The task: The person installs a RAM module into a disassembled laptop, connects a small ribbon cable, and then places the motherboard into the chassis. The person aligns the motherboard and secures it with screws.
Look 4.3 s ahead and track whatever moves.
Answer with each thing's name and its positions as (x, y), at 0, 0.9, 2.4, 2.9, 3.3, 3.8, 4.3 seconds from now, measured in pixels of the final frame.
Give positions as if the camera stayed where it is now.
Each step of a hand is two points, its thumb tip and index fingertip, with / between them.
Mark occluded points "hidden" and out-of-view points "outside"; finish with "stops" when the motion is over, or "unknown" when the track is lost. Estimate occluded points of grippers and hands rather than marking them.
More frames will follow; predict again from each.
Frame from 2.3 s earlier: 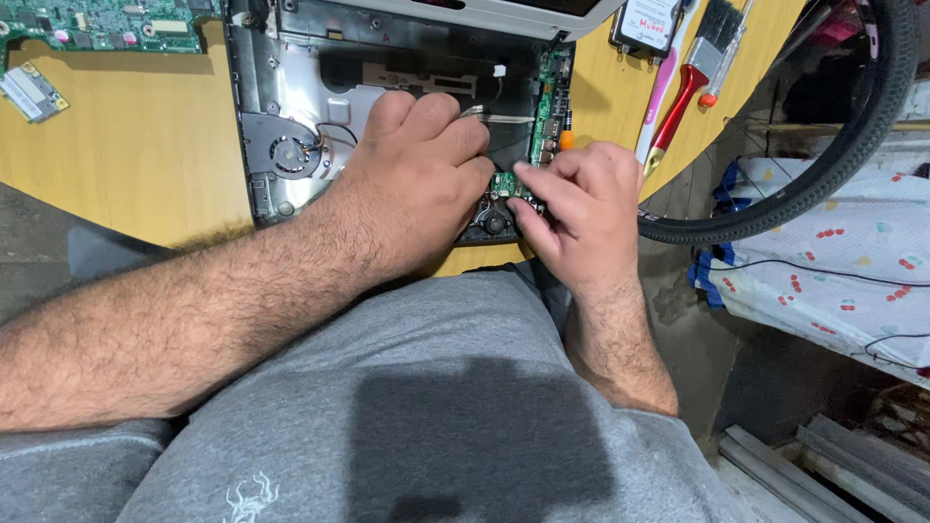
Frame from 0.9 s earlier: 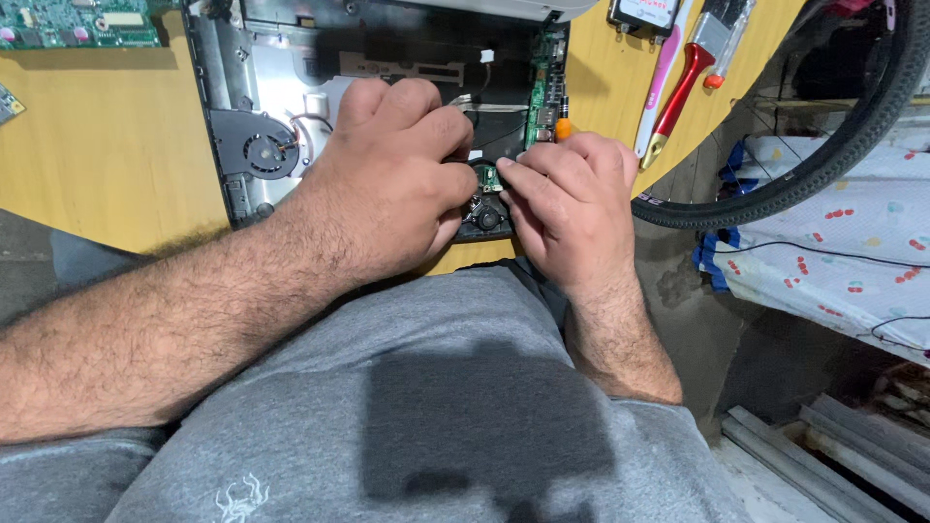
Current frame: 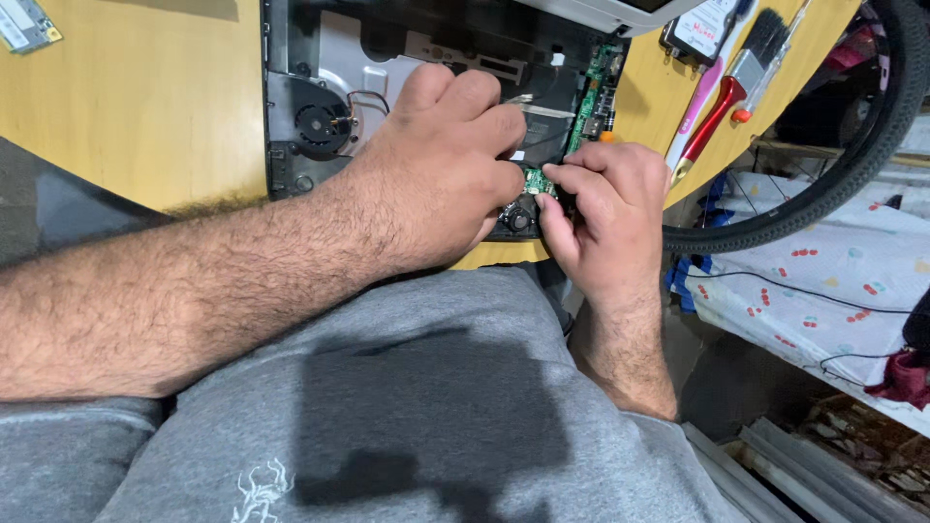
left hand: (488, 200)/(495, 189) (506, 188)/(517, 159) (504, 201)/(508, 185) (500, 204)/(506, 183) (497, 209)/(520, 177) (501, 200)/(496, 195) (496, 202)/(490, 194)
right hand: (541, 190)/(547, 169) (539, 189)/(549, 188) (557, 192)/(565, 189) (575, 192)/(586, 188) (586, 192)/(594, 179) (538, 190)/(543, 173) (538, 186)/(545, 159)

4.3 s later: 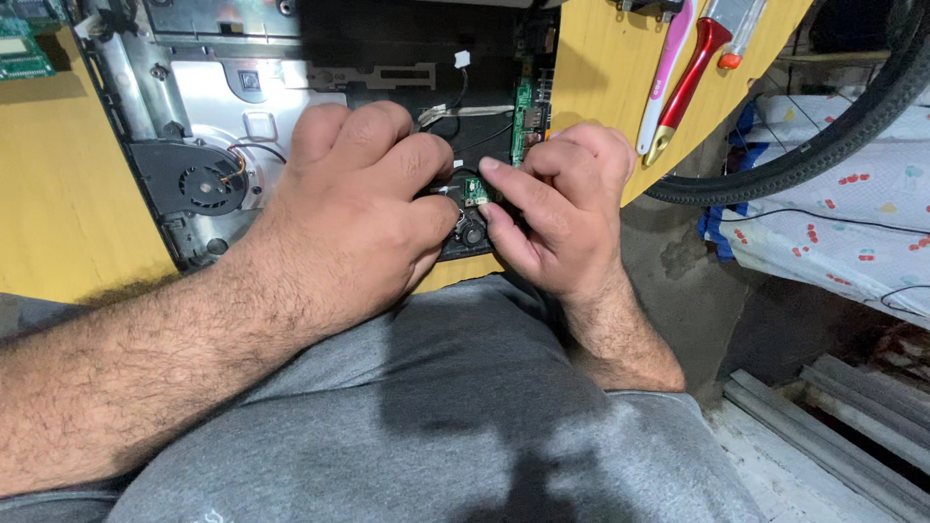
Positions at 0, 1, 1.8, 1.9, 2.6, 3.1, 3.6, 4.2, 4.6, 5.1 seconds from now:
black cable bundle with connectors: (455, 180) (452, 183) (456, 182) (458, 180) (461, 176) (462, 175) (438, 180) (408, 186) stops
left hand: (438, 223)/(428, 216) (440, 226)/(430, 227) (437, 220)/(432, 215) (447, 224)/(440, 208) (447, 220)/(454, 198) (447, 217)/(449, 197) (464, 270)/(472, 233) (289, 330)/(269, 326) (273, 288)/(263, 294) (258, 279)/(246, 305)
right hand: (483, 197)/(483, 167) (484, 196)/(485, 172) (485, 197)/(486, 173) (485, 200)/(488, 173) (483, 198)/(491, 197) (483, 196)/(486, 185) (486, 210)/(489, 199) (527, 232)/(523, 218) (598, 236)/(589, 217) (573, 224)/(571, 217)

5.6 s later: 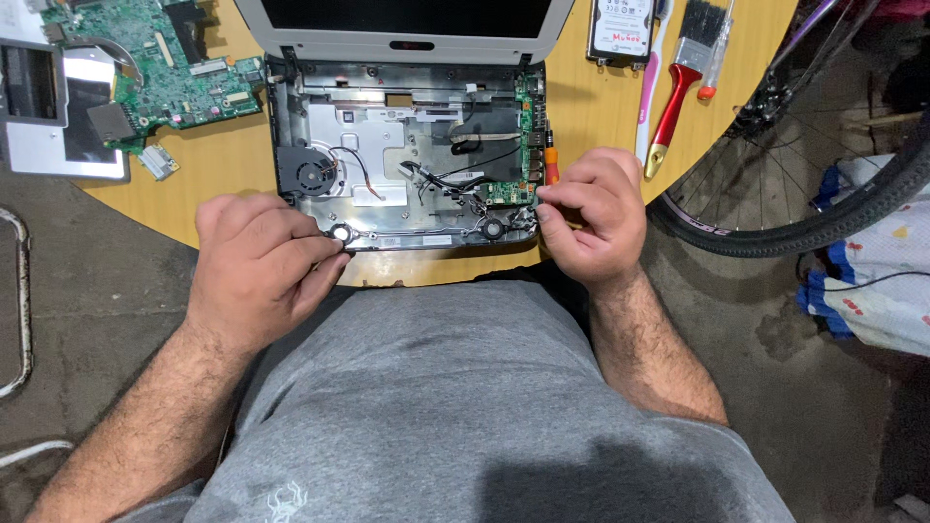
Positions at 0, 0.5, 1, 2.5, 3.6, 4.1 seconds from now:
green laptop motherboard: (167, 70) (167, 70) (167, 70) (160, 50) (123, 86) (386, 185)
left hand: (347, 248)/(331, 247) (104, 187)/(86, 159) (274, 232)/(252, 196) (179, 147)/(136, 106) (117, 174)/(76, 196) (336, 251)/(309, 268)
right hand: (539, 199)/(542, 192) (523, 200)/(527, 192) (522, 203)/(530, 209) (507, 219)/(537, 236) (505, 224)/(533, 225) (422, 302)/(443, 197)

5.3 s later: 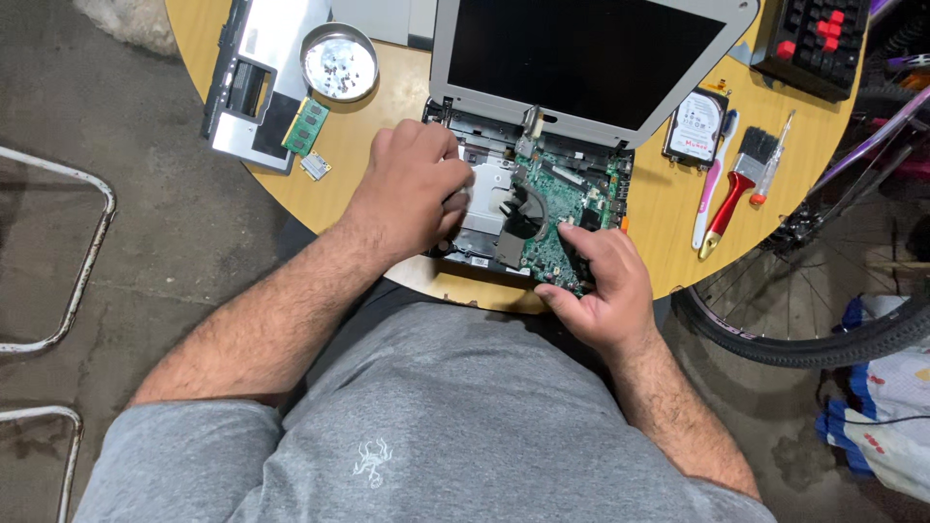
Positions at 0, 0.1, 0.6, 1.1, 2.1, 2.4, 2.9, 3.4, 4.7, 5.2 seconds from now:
green laptop motherboard: (552, 218) (547, 218) (499, 217) (484, 195) (479, 191) (475, 189) stops
thin black fan wire: hidden (459, 203) (437, 204) (431, 201) (432, 199) (432, 198) (434, 196) (435, 196) (470, 175) (470, 175)
left hand: (459, 191)/(455, 186) (453, 186)/(451, 187) (426, 200)/(427, 196) (424, 202)/(421, 198) (418, 197)/(418, 197) (418, 195)/(418, 195) (415, 192)/(414, 195) (417, 191)/(410, 196) (413, 121)/(422, 115) (398, 119)/(425, 118)
right hand: (537, 290)/(564, 227) (535, 296)/(558, 233) (503, 270)/(507, 217) (491, 251)/(492, 196) (483, 243)/(486, 192) (481, 243)/(484, 191) (491, 242)/(490, 187) (483, 244)/(483, 192) (485, 234)/(489, 183) (479, 242)/(486, 189)

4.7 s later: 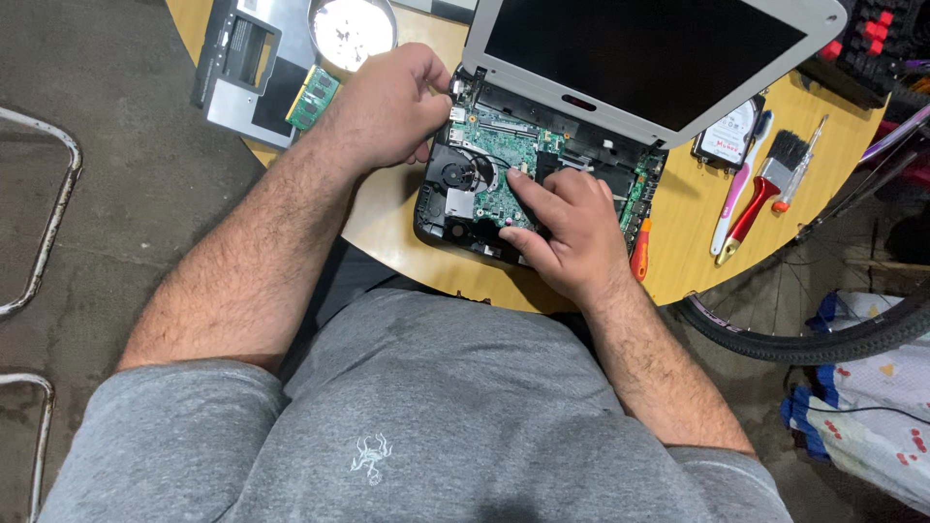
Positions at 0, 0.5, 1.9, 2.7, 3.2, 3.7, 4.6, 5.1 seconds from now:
green laptop motherboard: (506, 171) (503, 173) (505, 178) (528, 165) stops
black cable bundle with connectors: hidden hidden (543, 205) (542, 205) (538, 201) (526, 193) stops
left hand: (436, 101)/(446, 95) (421, 99)/(450, 99) (447, 125)/(448, 92) (472, 198)/(468, 158) (477, 232)/(466, 208) stops
right hand: (507, 231)/(513, 174) (498, 238)/(510, 181) (546, 229)/(553, 196) (572, 220)/(554, 208) (569, 231)/(551, 210) (537, 195)/(537, 192) (531, 188)/(538, 192) (542, 191)/(544, 201)

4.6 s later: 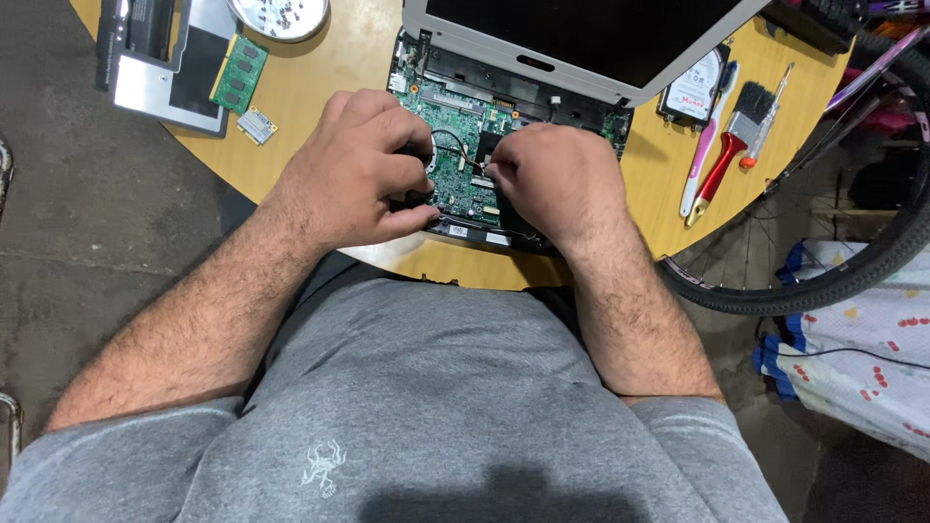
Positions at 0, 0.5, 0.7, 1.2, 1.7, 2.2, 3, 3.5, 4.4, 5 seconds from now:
black cable bundle with connectors: (484, 169) (487, 167) (505, 174) (508, 175) (508, 169) (491, 178) (495, 192) stops
left hand: (432, 214)/(416, 193) (432, 215)/(415, 191) (438, 211)/(414, 191) (477, 246)/(496, 188) (479, 233)/(480, 177) (463, 216)/(473, 171) (474, 193)/(467, 199) (489, 193)/(477, 194) (480, 193)/(471, 201) (480, 197)/(470, 202)
right hand: (489, 162)/(498, 166) (501, 165)/(504, 176) (532, 190)/(522, 174) (530, 198)/(527, 192) (542, 190)/(532, 174) (505, 188)/(502, 158) (510, 207)/(508, 201) (498, 203)/(506, 198) (508, 211)/(505, 202) (501, 211)/(497, 209)

